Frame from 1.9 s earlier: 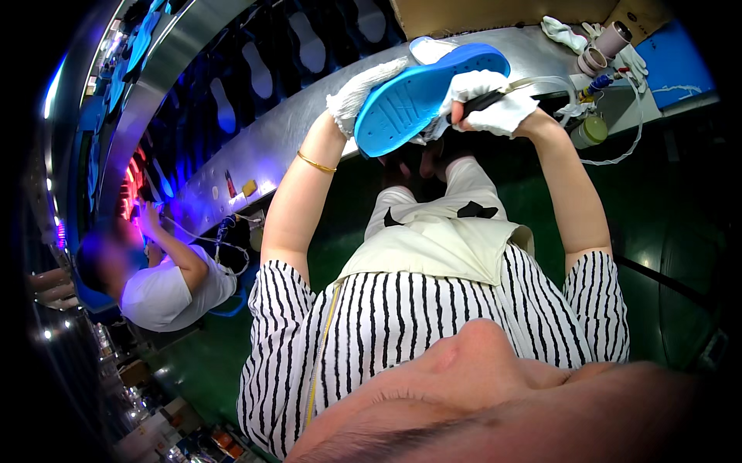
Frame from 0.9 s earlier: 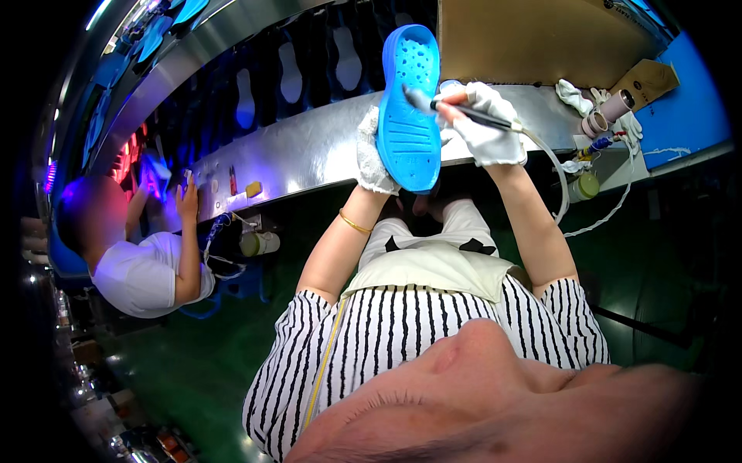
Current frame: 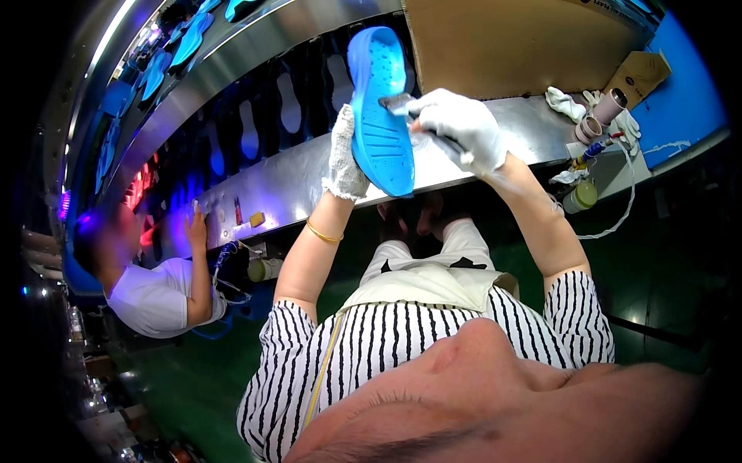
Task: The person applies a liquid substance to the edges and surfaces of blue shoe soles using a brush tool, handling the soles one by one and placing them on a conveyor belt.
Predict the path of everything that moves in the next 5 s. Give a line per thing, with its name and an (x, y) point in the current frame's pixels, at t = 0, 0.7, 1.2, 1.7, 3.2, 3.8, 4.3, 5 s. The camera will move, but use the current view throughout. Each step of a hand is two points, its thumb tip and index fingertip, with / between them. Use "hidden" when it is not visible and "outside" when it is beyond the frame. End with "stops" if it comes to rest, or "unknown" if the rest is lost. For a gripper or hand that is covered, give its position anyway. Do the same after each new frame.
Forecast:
black-handled brush with hose: (431, 131) (502, 147) (480, 158) (468, 162) (438, 223) (429, 201) (425, 204) (426, 183)
blue shoe sole: (381, 111) outside outside hidden hidden hidden hidden hidden
blue shoe sole: hidden outside (247, 0) (291, 230) (393, 207) (340, 161) (341, 150) (388, 146)
left hand: (341, 108)/(379, 103) outside (256, 25)/(248, 15) (220, 135)/(252, 164) (357, 193)/(406, 189) (300, 173)/(361, 128) (290, 168)/(373, 117) (391, 110)/(402, 120)
right hand: (430, 135)/(425, 128) (477, 148)/(484, 140) (459, 159)/(467, 150) (450, 164)/(456, 151) (418, 225)/(423, 218) (408, 212)/(410, 202) (411, 212)/(417, 203) (419, 192)/(417, 189)

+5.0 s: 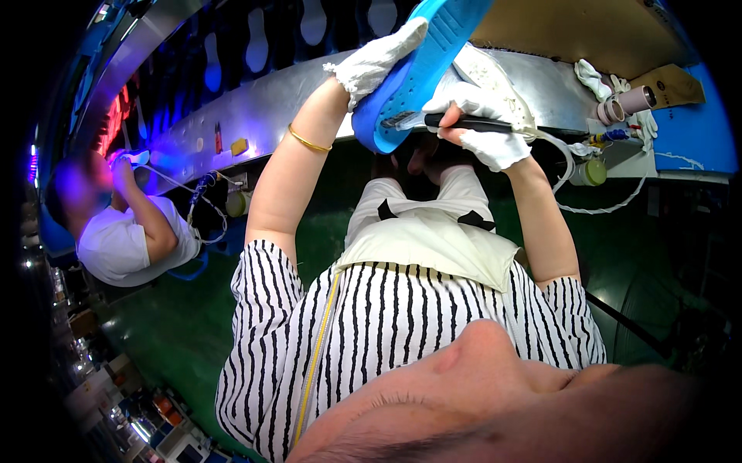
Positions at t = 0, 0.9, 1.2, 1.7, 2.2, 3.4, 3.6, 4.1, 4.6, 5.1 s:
black-handled brush with hose: (458, 122) (499, 98) (500, 92) (445, 172) (449, 168) (415, 93) (440, 112) (481, 120) (489, 104) (499, 95)
blue shoe sole: (417, 72) (370, 81) (422, 121) (418, 116) (394, 98) (334, 36) (373, 24) (409, 26) (452, 69) (458, 77)
left hand: (428, 32)/(430, 48) (337, 38)/(395, 54) (393, 89)/(442, 91) (362, 86)/(428, 77) (337, 75)/(402, 60) (274, 59)/(344, 17) (306, 39)/(384, 9) (343, 18)/(403, 12) (432, 30)/(446, 50) (456, 38)/(466, 66)
right hand: (446, 130)/(447, 126) (476, 97)/(489, 87) (467, 84)/(480, 77) (426, 155)/(426, 150) (426, 165)/(430, 156) (393, 104)/(393, 94) (425, 122)/(425, 113) (457, 126)/(466, 119) (467, 125)/(466, 116) (480, 116)/(481, 107)

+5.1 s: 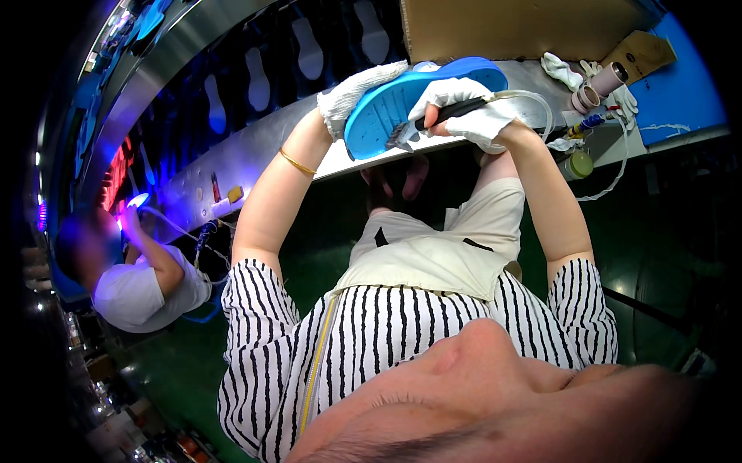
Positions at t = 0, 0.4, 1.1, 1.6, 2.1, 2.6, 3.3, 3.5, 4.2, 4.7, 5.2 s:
black-handled brush with hose: (452, 111) (436, 129) (435, 128) (430, 82) (441, 132) (478, 126) (467, 145) (454, 140) (428, 115) (403, 165) (446, 180)
blue shoe sole: (415, 102) (391, 74) (376, 102) (385, 99) (341, 56) outside hidden hidden hidden hidden hidden
blue shoe sole: hidden hidden hidden hidden hidden hidden (166, 9) (178, 157) (388, 169) (376, 166) (388, 177)
left hand: (400, 65)/(418, 89) (338, 68)/(389, 70) (331, 113)/(374, 95) (336, 108)/(386, 93) (297, 55)/(344, 44) outside (107, 65)/(115, 47) (55, 180)/(88, 175) (325, 132)/(386, 111) (315, 129)/(368, 113) (349, 162)/(406, 162)
right hand: (438, 135)/(436, 126) (413, 138)/(414, 130) (399, 133)/(402, 127) (414, 82)/(416, 76) (428, 124)/(418, 121) (461, 121)/(463, 110) (449, 148)/(453, 138) (435, 144)/(442, 132) (399, 113)/(407, 104) (381, 171)/(383, 156) (424, 184)/(431, 177)

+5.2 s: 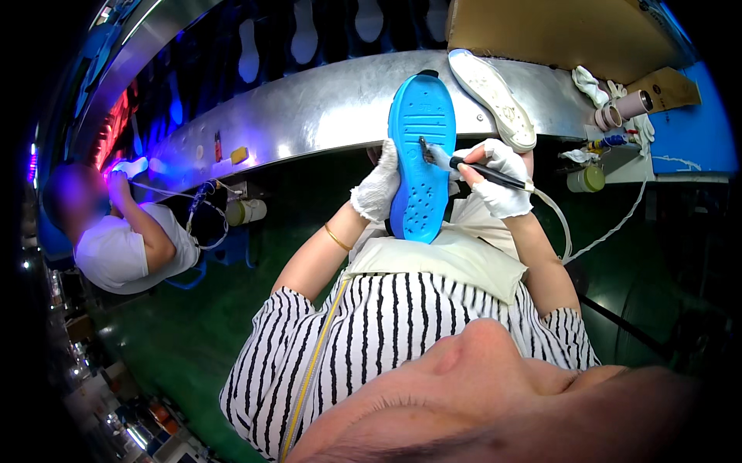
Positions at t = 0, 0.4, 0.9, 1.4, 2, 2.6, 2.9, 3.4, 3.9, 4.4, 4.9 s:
black-handled brush with hose: (481, 171) (466, 171) (476, 143) (480, 143) (463, 145) (485, 118) (513, 115) (493, 113) (469, 159) (461, 177) (499, 143)
blue shoe sole: (421, 157) (398, 98) (361, 67) (410, 66) (431, 84) (419, 79) (353, 27) (436, 142) (420, 120) (406, 101) (434, 92)
left hand: (385, 135)/(438, 145) (347, 93)/(427, 80) (301, 84)/(398, 36) (351, 66)/(427, 47) (448, 50)/(448, 67) (436, 38)/(435, 57) (293, 18)/(365, 5) (402, 100)/(450, 101) (377, 81)/(430, 81) (360, 64)/(417, 63) (365, 87)/(439, 77)
right hand: (458, 171)/(467, 165) (441, 169)/(445, 162) (457, 143)/(460, 138) (461, 148)/(468, 140) (443, 155)/(443, 149) (469, 127)/(468, 124) (486, 114)/(496, 104) (469, 105)/(479, 100) (444, 156)/(453, 142) (437, 174)/(443, 160) (476, 139)/(482, 135)

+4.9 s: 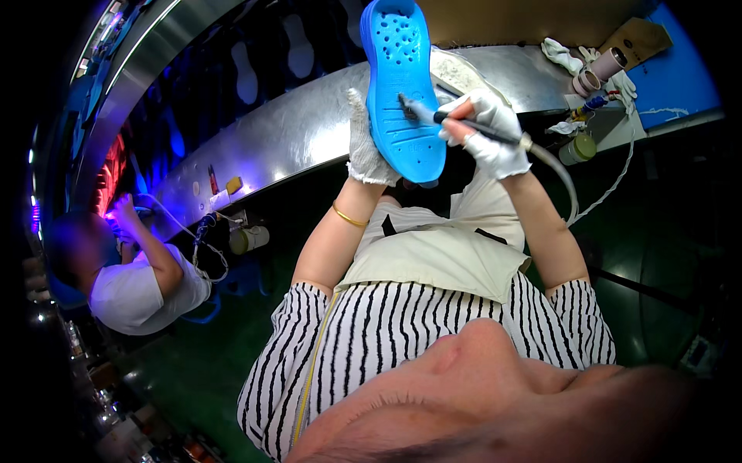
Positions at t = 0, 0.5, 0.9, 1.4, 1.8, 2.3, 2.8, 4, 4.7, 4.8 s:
black-handled brush with hose: (470, 125) (436, 164) (451, 139) (463, 137) (447, 123) (481, 107) (469, 123) (472, 80) (516, 96) (514, 95)
blue shoe sole: (401, 90) (366, 76) (363, 68) (382, 59) (424, 60) (437, 94) (406, 68) (397, 64) outside outside
left hand: (335, 99)/(403, 76) (306, 97)/(371, 52) (300, 82)/(375, 40) (321, 54)/(388, 36) (376, 37)/(412, 50) (422, 59)/(439, 77) (359, 62)/(407, 58) (350, 59)/(400, 55) unknown
right hand: (447, 126)/(452, 121) (413, 169)/(416, 162) (428, 150)/(430, 143) (443, 146)/(447, 136) (432, 135)/(431, 127) (468, 127)/(466, 119) (436, 131)/(434, 128) (443, 88)/(444, 76) (490, 99)/(498, 86) (489, 100)/(497, 88)

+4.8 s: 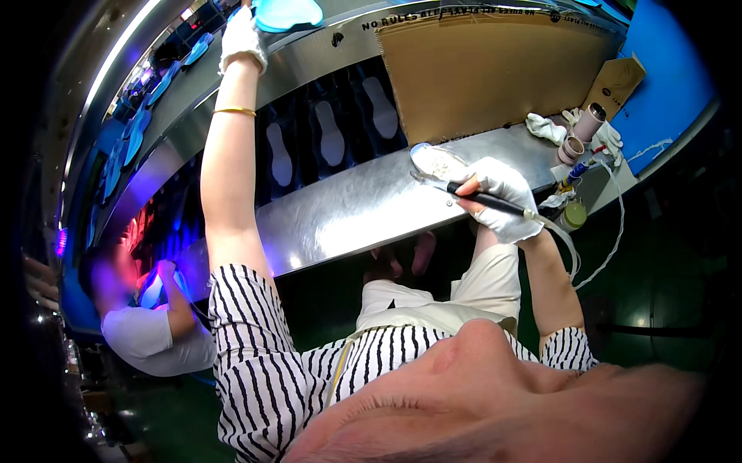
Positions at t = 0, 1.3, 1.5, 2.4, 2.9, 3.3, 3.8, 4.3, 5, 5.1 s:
black-handled brush with hose: (481, 198) (466, 215) (448, 220) (414, 250) (450, 261) (430, 258) (437, 235) (442, 232) (445, 220) (445, 210)
blue shoe sole: hidden (359, 282) (378, 269) (387, 249) (399, 254) (374, 205) (343, 187) (388, 189) (399, 193) (398, 188)
left hand: (254, 17)/(258, 7) (285, 203)/(316, 184) (325, 222)/(378, 207) (334, 219)/(376, 206) (364, 241)/(406, 235) (329, 211)/(390, 184) (294, 207)/(362, 154) (343, 188)/(392, 166) (402, 155)/(410, 163) (398, 150)/(412, 158)
right hand: (461, 205)/(465, 194) (450, 218)/(454, 200) (427, 227)/(432, 211) (395, 258)/(396, 246) (428, 268)/(432, 261) (409, 259)/(411, 251) (421, 242)/(425, 233) (428, 245)/(429, 236) (431, 232)/(430, 228) (433, 223)/(429, 219)

